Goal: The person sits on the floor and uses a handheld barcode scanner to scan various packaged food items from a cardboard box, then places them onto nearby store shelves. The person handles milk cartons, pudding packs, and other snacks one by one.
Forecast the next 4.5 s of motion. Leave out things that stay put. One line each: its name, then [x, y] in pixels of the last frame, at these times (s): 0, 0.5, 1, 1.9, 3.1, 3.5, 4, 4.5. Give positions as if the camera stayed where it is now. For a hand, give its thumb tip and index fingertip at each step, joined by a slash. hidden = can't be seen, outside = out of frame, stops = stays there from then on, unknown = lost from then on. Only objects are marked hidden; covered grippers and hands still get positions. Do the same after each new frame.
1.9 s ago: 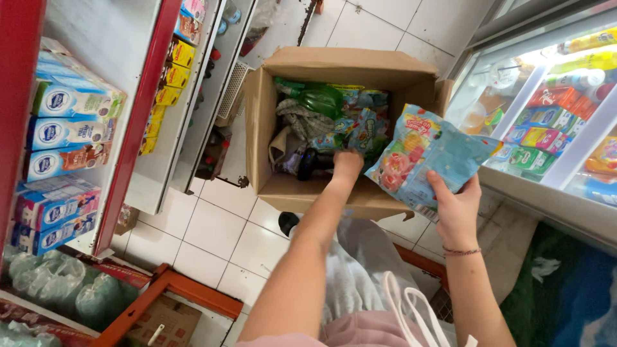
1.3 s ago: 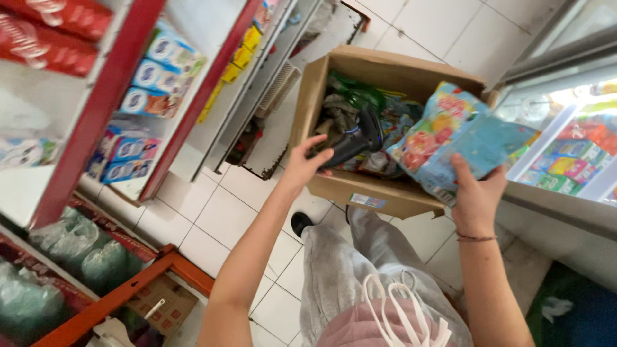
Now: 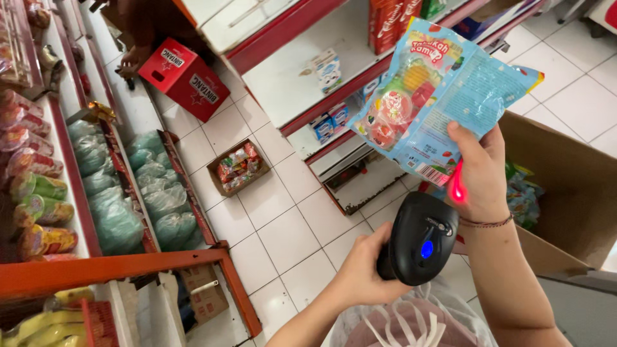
black handheld barcode scanner: [421, 239] [348, 233] [354, 240] [226, 148] [197, 78] [203, 87] [197, 98] [195, 99]
large blue Inaco pudding pack: [443, 101] [384, 121] [260, 139] [215, 1] outside outside stops
left hand: [416, 277]/[406, 247] [365, 277]/[350, 236] [336, 273]/[326, 223] [243, 148]/[152, 84] [216, 85]/[193, 62] [219, 92]/[194, 67] [215, 99]/[197, 86] [213, 99]/[194, 87]
right hand: [453, 125]/[461, 97] [397, 147]/[414, 113] [384, 225]/[322, 182] [296, 73]/[282, 37] outside [271, 7]/outside outside outside

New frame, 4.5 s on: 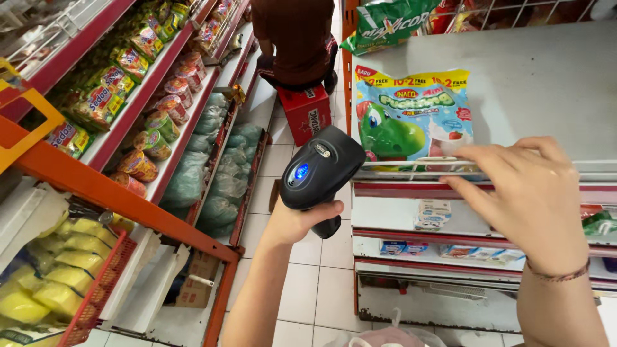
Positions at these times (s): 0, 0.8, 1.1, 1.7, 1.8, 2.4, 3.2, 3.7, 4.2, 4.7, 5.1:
black handheld barcode scanner: [321, 172] [309, 187] [331, 257] outside outside outside outside outside [313, 342] [320, 336] [312, 312]
small blue pudding pack with green pudding picture: hidden hidden hidden hidden hidden outside outside outside [393, 330] [394, 304] [401, 293]
left hand: [340, 208]/[332, 186] [329, 226]/[328, 194] [344, 299]/[346, 264] outside outside outside outside outside outside/[343, 312] outside/[334, 294] outside/[343, 289]
right hand: [446, 178]/[455, 151] [475, 168]/[489, 164] [469, 237]/[477, 237] outside outside outside outside outside outside [412, 329]/[405, 287] [430, 302]/[427, 273]

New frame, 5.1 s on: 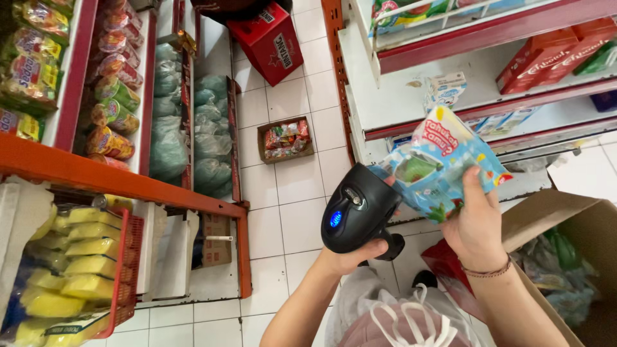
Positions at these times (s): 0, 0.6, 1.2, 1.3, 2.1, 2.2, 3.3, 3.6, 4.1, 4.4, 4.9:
black handheld barcode scanner: [360, 210] [355, 199] [382, 208] [380, 208] [385, 217] [399, 222] [401, 131] [487, 14] outside outside [490, 69]
small blue pudding pack with green pudding picture: [443, 166] [438, 154] [486, 142] [487, 141] [478, 148] [469, 145] [478, 60] outside outside outside outside
left hand: [390, 248]/[384, 182] [383, 236]/[379, 167] [386, 235]/[387, 199] [387, 236]/[386, 200] [393, 252]/[392, 202] [397, 264]/[404, 207] [441, 128]/[412, 67] [485, 73]/outside [518, 13]/outside [531, 5]/outside [508, 105]/[489, 34]
right hand: [473, 166]/[460, 145] [484, 145]/[450, 129] [528, 135]/[509, 115] [527, 135]/[508, 115] [508, 154]/[504, 130] [496, 162]/[495, 137] [516, 84]/[526, 50] outside outside outside outside

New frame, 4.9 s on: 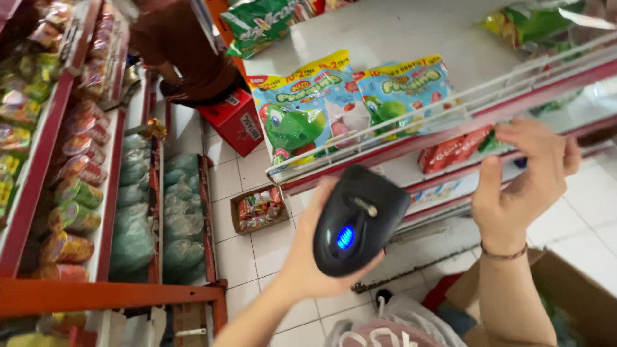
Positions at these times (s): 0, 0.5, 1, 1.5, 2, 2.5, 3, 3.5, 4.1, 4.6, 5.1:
black handheld barcode scanner: [359, 221] [421, 332] outside outside outside outside outside outside outside outside outside
small blue pudding pack with red pudding picture: hidden hidden hidden outside outside outside [566, 345] [359, 276] [254, 319] [236, 313] [241, 260]
left hand: [379, 256]/[354, 187] outside outside outside outside outside outside outside outside outside outside
right hand: [487, 154]/[500, 142] [481, 314]/[485, 306] outside outside [519, 346]/outside outside outside [385, 331]/[416, 276] [288, 289]/[292, 298] [274, 316]/[264, 282] [252, 275]/[252, 240]

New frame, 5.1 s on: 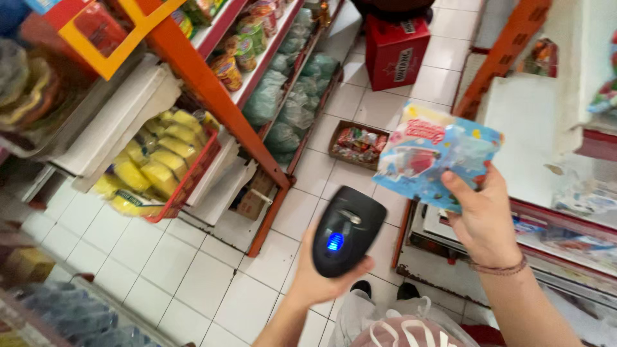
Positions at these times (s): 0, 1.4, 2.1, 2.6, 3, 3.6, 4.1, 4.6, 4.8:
black handheld barcode scanner: [347, 232] [428, 264] [485, 232] outside outside outside outside outside [570, 164]
small blue pudding pack with red pudding picture: [437, 157] [452, 164] [524, 180] outside outside outside outside stops
left hand: [372, 262]/[343, 215] [438, 309]/[427, 198] [501, 260]/[511, 178] outside outside outside outside outside [585, 213]/[582, 166]
right hand: [444, 174]/[454, 149] [495, 243]/[464, 182] [566, 198]/outside outside outside outside outside outside outside

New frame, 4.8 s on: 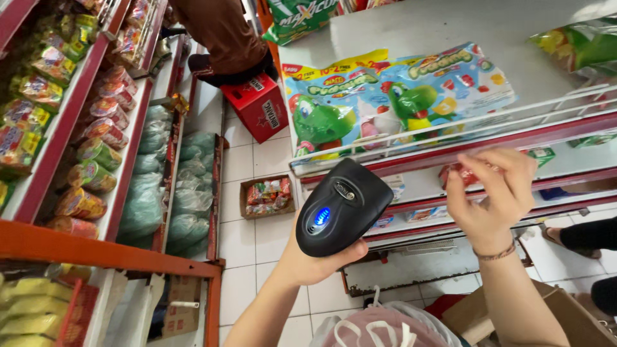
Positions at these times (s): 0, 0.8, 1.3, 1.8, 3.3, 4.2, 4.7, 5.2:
black handheld barcode scanner: [342, 208] [261, 276] [265, 296] [349, 328] [442, 346] outside outside outside
clear and red jelly snack bag: hidden hidden hidden hidden outside outside outside [523, 307]
left hand: [366, 249]/[354, 203] [283, 301]/[275, 284] [283, 321]/[279, 310] outside/[360, 345] outside outside outside outside/[446, 324]
right hand: [455, 168]/[460, 157] [332, 248]/[326, 240] [341, 287]/[336, 279] [410, 334]/[407, 323] [448, 333]/[450, 338] outside outside [533, 342]/[548, 297]

